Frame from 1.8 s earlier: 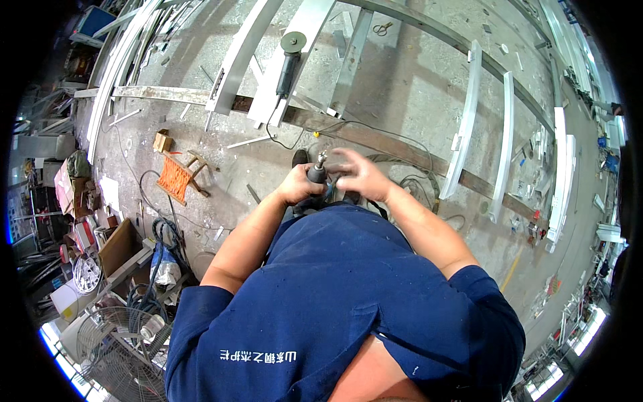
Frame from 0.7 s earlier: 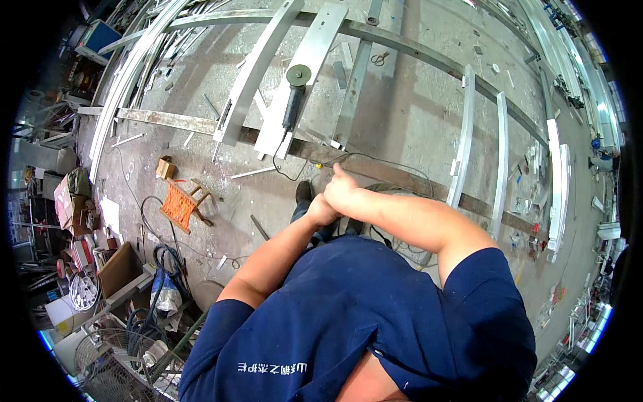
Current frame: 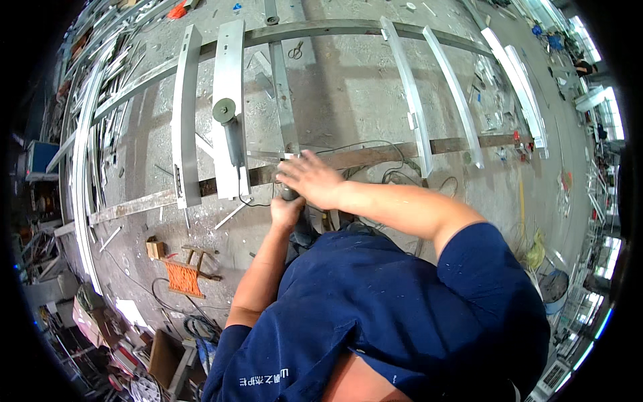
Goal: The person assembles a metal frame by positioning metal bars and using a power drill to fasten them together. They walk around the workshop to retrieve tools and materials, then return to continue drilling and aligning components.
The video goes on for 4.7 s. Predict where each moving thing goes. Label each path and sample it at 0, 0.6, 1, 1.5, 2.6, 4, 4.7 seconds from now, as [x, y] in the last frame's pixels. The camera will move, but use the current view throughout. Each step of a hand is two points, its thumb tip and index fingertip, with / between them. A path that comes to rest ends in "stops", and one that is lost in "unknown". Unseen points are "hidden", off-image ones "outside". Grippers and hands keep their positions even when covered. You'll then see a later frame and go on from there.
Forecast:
blue power drill: [293, 204] [345, 205] [435, 243] [429, 172] [423, 121] stops
left hand: [303, 198]/[301, 195] [305, 199]/[306, 194] [228, 219]/[231, 218] [245, 225]/[246, 229] [296, 126]/[284, 120] [287, 54]/[268, 50] [284, 56]/[265, 51]
right hand: [306, 198]/[285, 176] [343, 219]/[359, 204] [434, 228]/[429, 236] [424, 166]/[432, 173] [384, 137]/[394, 130] [300, 73]/[302, 65] [314, 95]/[313, 89]

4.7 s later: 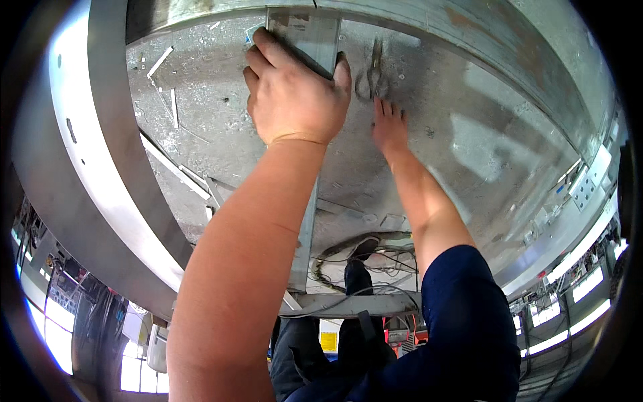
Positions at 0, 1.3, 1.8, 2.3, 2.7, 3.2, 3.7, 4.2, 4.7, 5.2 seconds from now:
blue power drill: [466, 313] [466, 313] [466, 313] [466, 313] [466, 313] [466, 313] [466, 313] [450, 328] [347, 401] outside
rusty metal scissors: [375, 72] [386, 310] [386, 352] [375, 378] [386, 375] [404, 396] [371, 359] [354, 362] outside outside
left hand: [334, 66]/[255, 35] [317, 14]/outside [311, 144]/[274, 112] [309, 312]/[314, 305] [305, 327]/[309, 318] [346, 300]/[347, 290] [429, 313]/[429, 293] [448, 325]/[450, 313] [339, 396]/[343, 389] outside
right hand: [376, 117]/[381, 99] [369, 298]/[373, 303] [366, 293]/[374, 297] [370, 290]/[374, 294] [370, 289]/[376, 291] [382, 332]/[378, 329] [345, 342]/[342, 342] [332, 346]/[326, 346] [376, 384]/[372, 379] outside

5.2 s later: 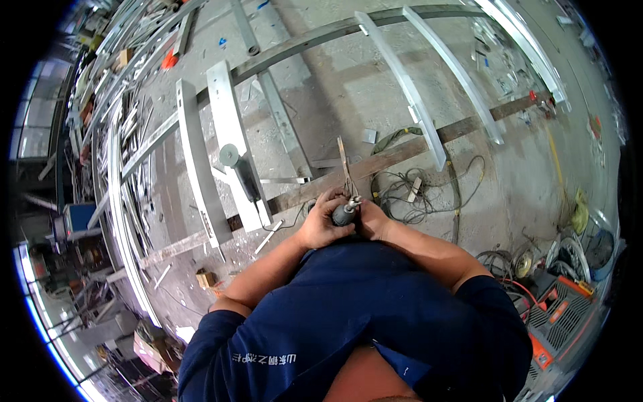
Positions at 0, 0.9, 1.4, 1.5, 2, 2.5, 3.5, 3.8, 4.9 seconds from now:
blue power drill: [344, 216] [291, 228] [297, 236] [296, 238] [287, 244] [286, 243] [290, 247] stops
rusty metal scissors: [347, 176] [378, 191] [319, 216] [313, 216] [312, 205] [294, 212] [318, 212] [322, 210] [312, 207]
left hand: [351, 228]/[347, 208] [297, 215]/[296, 213] [310, 238]/[314, 218] [309, 238]/[312, 219] [300, 240]/[297, 235] [298, 240]/[296, 236] [300, 239]/[307, 229] [295, 226]/[295, 217] [292, 224]/[306, 223]
right hand: [343, 213]/[335, 210] [382, 222]/[387, 228] [328, 237]/[341, 227] [320, 239]/[327, 224] [311, 227]/[322, 202] [302, 231]/[306, 196] [317, 236]/[327, 206] [321, 230]/[332, 200] [316, 233]/[323, 195]

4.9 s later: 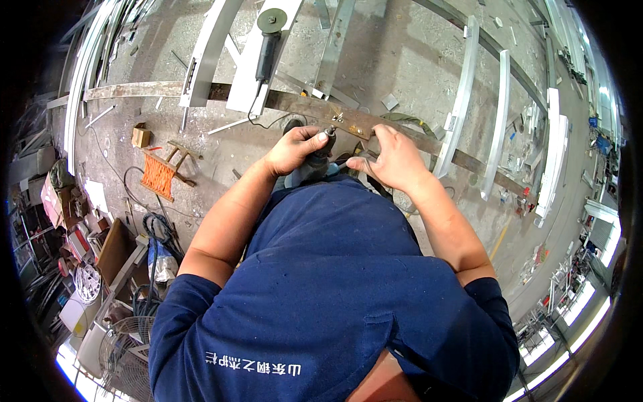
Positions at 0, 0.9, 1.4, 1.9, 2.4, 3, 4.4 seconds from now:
blue power drill: [314, 161] [314, 164] [315, 166] [321, 170] [321, 167] [322, 156] [314, 192]
rusty metal scissors: [362, 136] [364, 145] [365, 151] [366, 142] [370, 145] [394, 160] [433, 141]
left hand: [326, 137]/[332, 144] [321, 142]/[332, 149] [323, 143]/[330, 150] [333, 152]/[333, 154] [335, 149]/[337, 153] [333, 168]/[326, 156] [334, 191]/[332, 184]
right hand: [350, 165]/[378, 132] [352, 169]/[376, 145] [353, 166]/[382, 158] [356, 165]/[388, 135] [364, 163]/[390, 144] [387, 172]/[401, 177] [413, 142]/[424, 143]

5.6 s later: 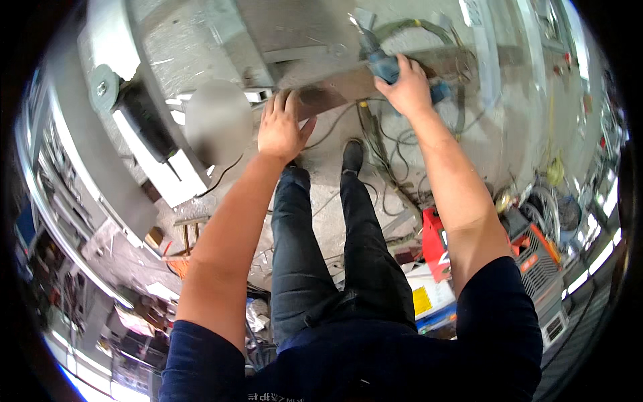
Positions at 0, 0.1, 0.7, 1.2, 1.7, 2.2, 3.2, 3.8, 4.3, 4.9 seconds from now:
blue power drill: [387, 68] [389, 70] [399, 83] stops
small white box: hidden hidden hidden hidden hidden [378, 118] hidden [398, 110] [404, 186] [358, 320]
left hand: [313, 121]/[293, 92] [339, 112]/[322, 72] [334, 102]/[321, 63] [314, 115]/[309, 69] [315, 115]/[308, 70] [315, 115]/[307, 71] [321, 116]/[313, 72] [322, 112]/[313, 70] [340, 102]/[330, 64] [381, 321]/[379, 317]
right hand: [376, 81]/[397, 56] [376, 79]/[398, 54] [382, 132]/[386, 130] [383, 108]/[389, 96] [380, 102]/[381, 97] [384, 114]/[388, 117] [385, 108]/[397, 99] [393, 112]/[400, 109] [413, 188]/[416, 185] [381, 300]/[384, 283]

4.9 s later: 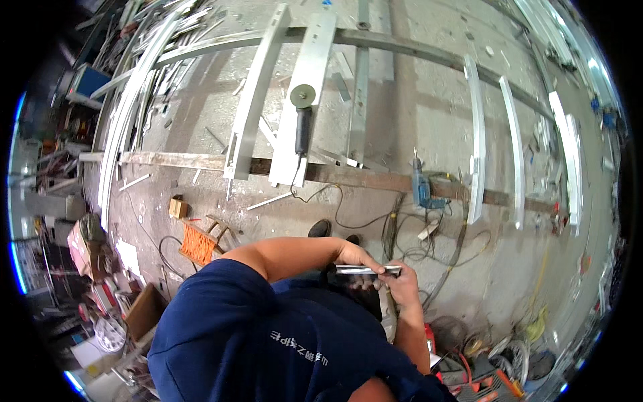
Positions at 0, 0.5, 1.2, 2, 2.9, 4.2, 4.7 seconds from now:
small white box: [366, 270] [347, 217] [266, 179] [210, 152] hidden hidden hidden
left hand: [381, 272]/[374, 286] [353, 228]/[358, 235] [241, 157]/[230, 155] [217, 153]/[220, 154] [299, 150]/[293, 153] [310, 224]/[299, 206] [367, 211]/[352, 194]
right hand: [379, 273]/[384, 265] [339, 252]/[353, 205] [367, 290]/[376, 287] [357, 306]/[363, 303] [309, 320]/[304, 324] unknown

